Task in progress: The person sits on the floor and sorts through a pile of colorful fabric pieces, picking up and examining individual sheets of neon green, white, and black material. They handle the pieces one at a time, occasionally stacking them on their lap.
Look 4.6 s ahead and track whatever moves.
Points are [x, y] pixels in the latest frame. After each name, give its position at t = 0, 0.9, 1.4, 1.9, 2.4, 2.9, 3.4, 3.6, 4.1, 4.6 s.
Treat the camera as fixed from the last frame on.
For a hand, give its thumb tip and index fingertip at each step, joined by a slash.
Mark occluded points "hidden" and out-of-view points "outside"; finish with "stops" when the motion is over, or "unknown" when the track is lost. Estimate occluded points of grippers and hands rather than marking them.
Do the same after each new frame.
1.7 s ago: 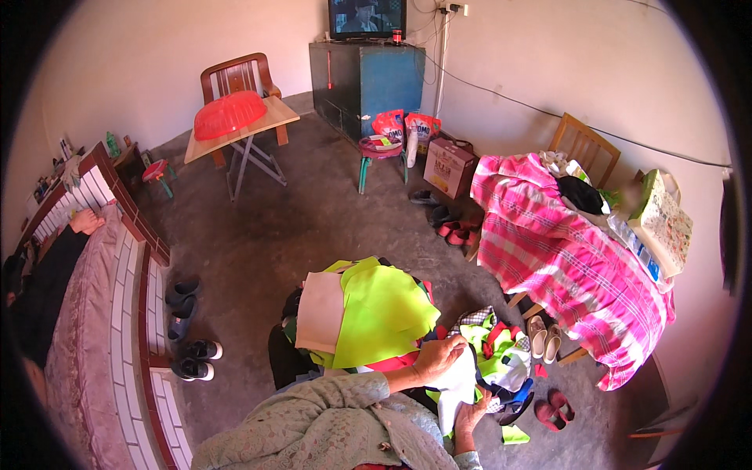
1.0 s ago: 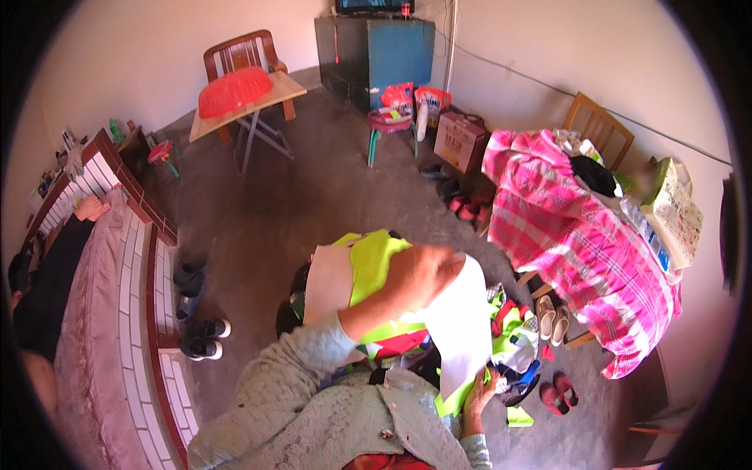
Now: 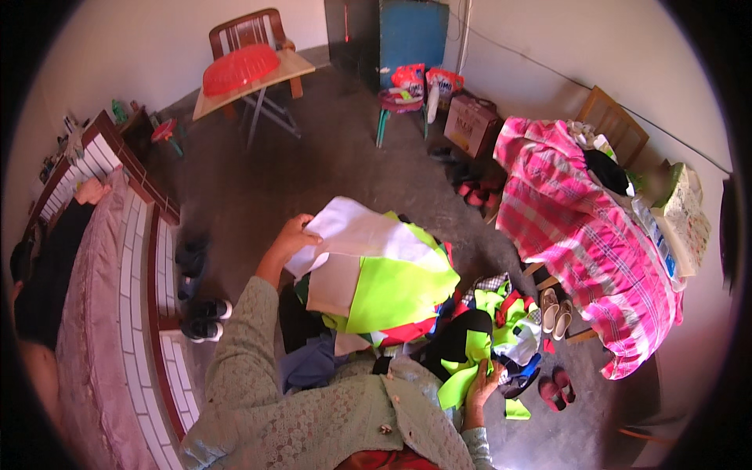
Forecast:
white fabric piece: [360, 234] [378, 240] [384, 241] [388, 247] [379, 245] stops
small neon green fabric piece: [469, 365] [469, 363] [468, 362] [471, 362] [472, 356] [494, 334] [463, 346] [446, 344] [444, 346] [438, 342]
left hand: [320, 240]/[318, 224] [366, 282]/[361, 252] [365, 268]/[361, 263] [384, 282]/[380, 267] [403, 296]/[401, 268] [404, 296]/[401, 268] [420, 307]/[416, 275] [441, 359]/[447, 333] [436, 340]/[437, 330] [430, 330]/[431, 325]
right hand: [484, 362]/[486, 363] [484, 361]/[485, 362] [483, 361]/[484, 363] [481, 360]/[486, 359] [477, 358]/[486, 353] [505, 333]/[511, 327] [465, 343]/[468, 336] [443, 347]/[445, 340] [436, 352]/[438, 340] [438, 355]/[439, 336]

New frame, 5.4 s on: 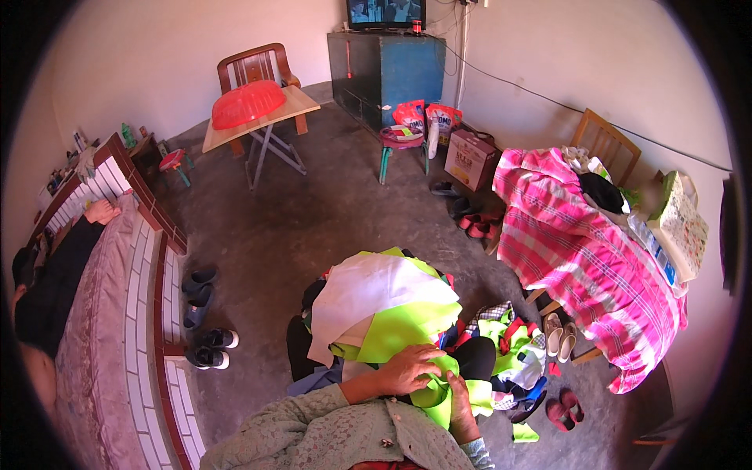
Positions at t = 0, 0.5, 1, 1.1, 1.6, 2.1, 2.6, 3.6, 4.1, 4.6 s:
small neon green fabric piece: [439, 374] [440, 375] [438, 376] [435, 380] [428, 381] [422, 367] [392, 320] [421, 301] [424, 304] [426, 304]
long neon green fabric strip: [435, 407] [434, 408] [433, 408] [433, 409] [432, 409] [431, 404] [429, 388] stops
left hand: [426, 382]/[440, 373] [424, 381]/[432, 377] [423, 381]/[439, 374] [425, 382]/[443, 377] [428, 374]/[436, 368] [425, 356]/[427, 348] [376, 302]/[381, 291] [398, 279]/[403, 274] [396, 313]/[402, 299] [424, 307]/[423, 283]
right hand: [451, 372]/[440, 366] [440, 383]/[436, 367] [438, 383]/[433, 367] [437, 382]/[435, 370] [432, 396]/[430, 368] [430, 394]/[430, 375] stops

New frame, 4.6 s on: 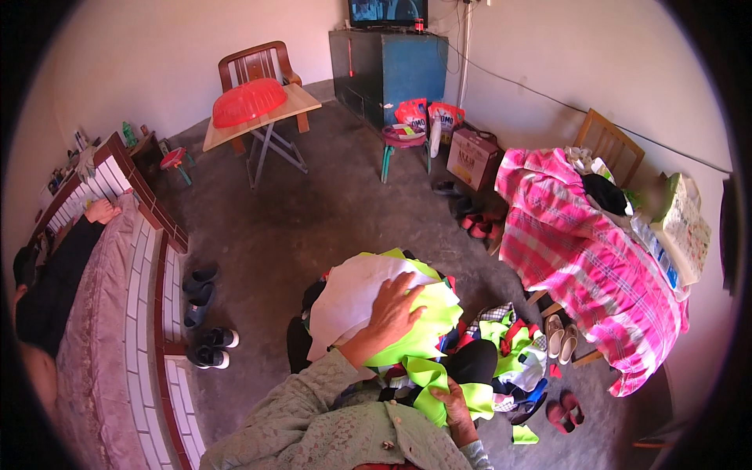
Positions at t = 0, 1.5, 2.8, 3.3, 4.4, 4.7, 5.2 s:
long neon green fabric strip: [429, 388] [434, 399] [431, 392] [427, 380] [386, 323] [383, 329] [395, 329]
left hand: [424, 309]/[423, 285] [439, 381]/[436, 374] [431, 379]/[432, 371] [427, 363]/[426, 359] [347, 321]/[334, 300] [341, 331]/[328, 311] [392, 356]/[392, 342]
right hand: [432, 391]/[434, 376] [447, 385]/[438, 377] [448, 389]/[441, 378] [435, 398]/[436, 378] [435, 394]/[432, 384] [435, 393]/[433, 383] [452, 384]/[453, 376]

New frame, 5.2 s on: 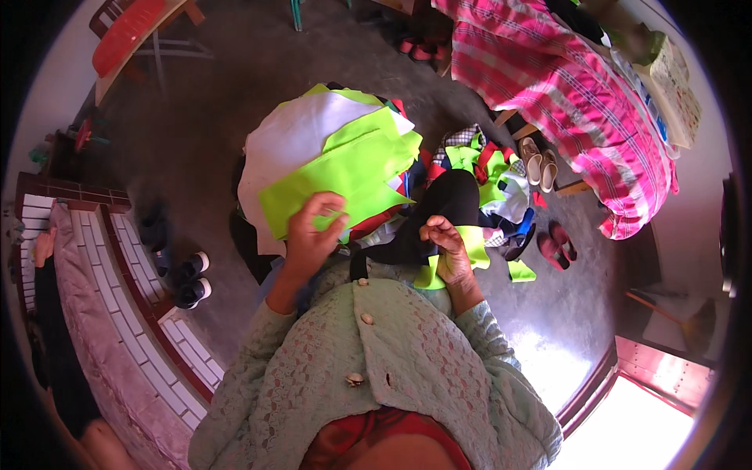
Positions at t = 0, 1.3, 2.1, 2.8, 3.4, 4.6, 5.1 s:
black triangular fabric piece: [397, 248] [326, 168] [291, 168] [177, 224] stops
wide neon green fabric piece: [466, 250] [466, 250] [466, 250] [466, 250] [466, 250] [417, 232] [391, 228]
left hand: [347, 219]/[341, 202] [319, 152]/[336, 134] [322, 164]/[314, 143] [411, 225]/[408, 187] [420, 237]/[409, 234] [380, 196]/[391, 198] [377, 197]/[385, 185]
right hand: [431, 234]/[430, 222] [414, 252]/[409, 246] [412, 251]/[408, 245] [420, 244]/[423, 234] [420, 226]/[430, 219] [426, 237]/[425, 217] [414, 247]/[410, 233]

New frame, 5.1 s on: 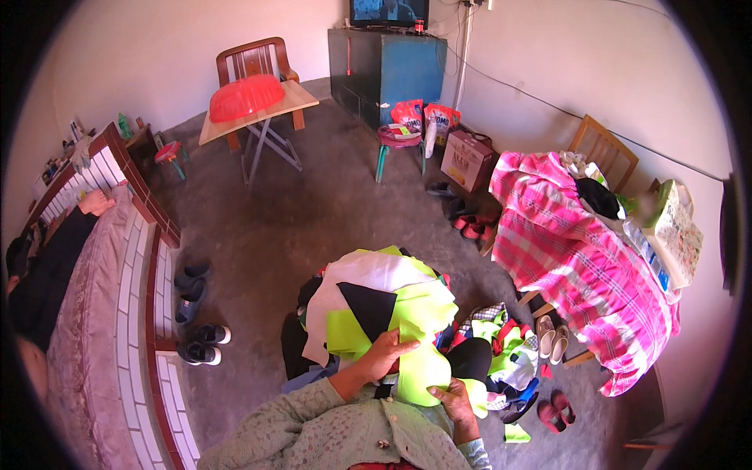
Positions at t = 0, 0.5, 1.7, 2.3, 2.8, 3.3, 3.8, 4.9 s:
wide neon green fabric piece: [421, 368] [411, 334] [403, 321] [413, 321] [406, 328] stops
neon green triangular fabric piece: [476, 397] [476, 397] [476, 397] [476, 397] [476, 397] [471, 389] [482, 376] [358, 295]
left hand: [419, 343]/[425, 336] [391, 320]/[391, 304] [367, 337]/[364, 326] [402, 329]/[404, 304] [400, 330]/[403, 304] [395, 326]/[398, 300] unknown
right hand: [431, 389]/[430, 378] [452, 355]/[450, 351] [433, 313]/[446, 295] [443, 318]/[459, 301] [483, 376]/[497, 364] [471, 397]/[475, 391] [490, 384]/[501, 372] [376, 289]/[373, 284]

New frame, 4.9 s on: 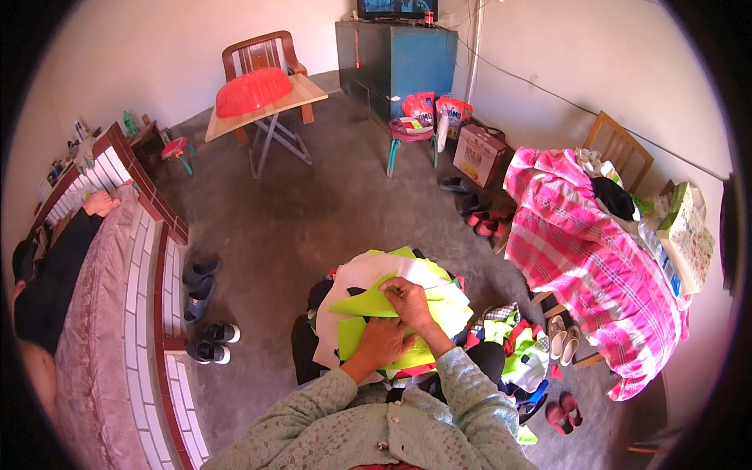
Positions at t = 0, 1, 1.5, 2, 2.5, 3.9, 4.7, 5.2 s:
left hand: [415, 339]/[408, 324] [402, 334]/[394, 317] [373, 314]/[375, 303] [363, 304]/[349, 281] [360, 305]/[340, 277] [352, 281]/[347, 265] [353, 309]/[351, 288] [351, 303]/[347, 293]

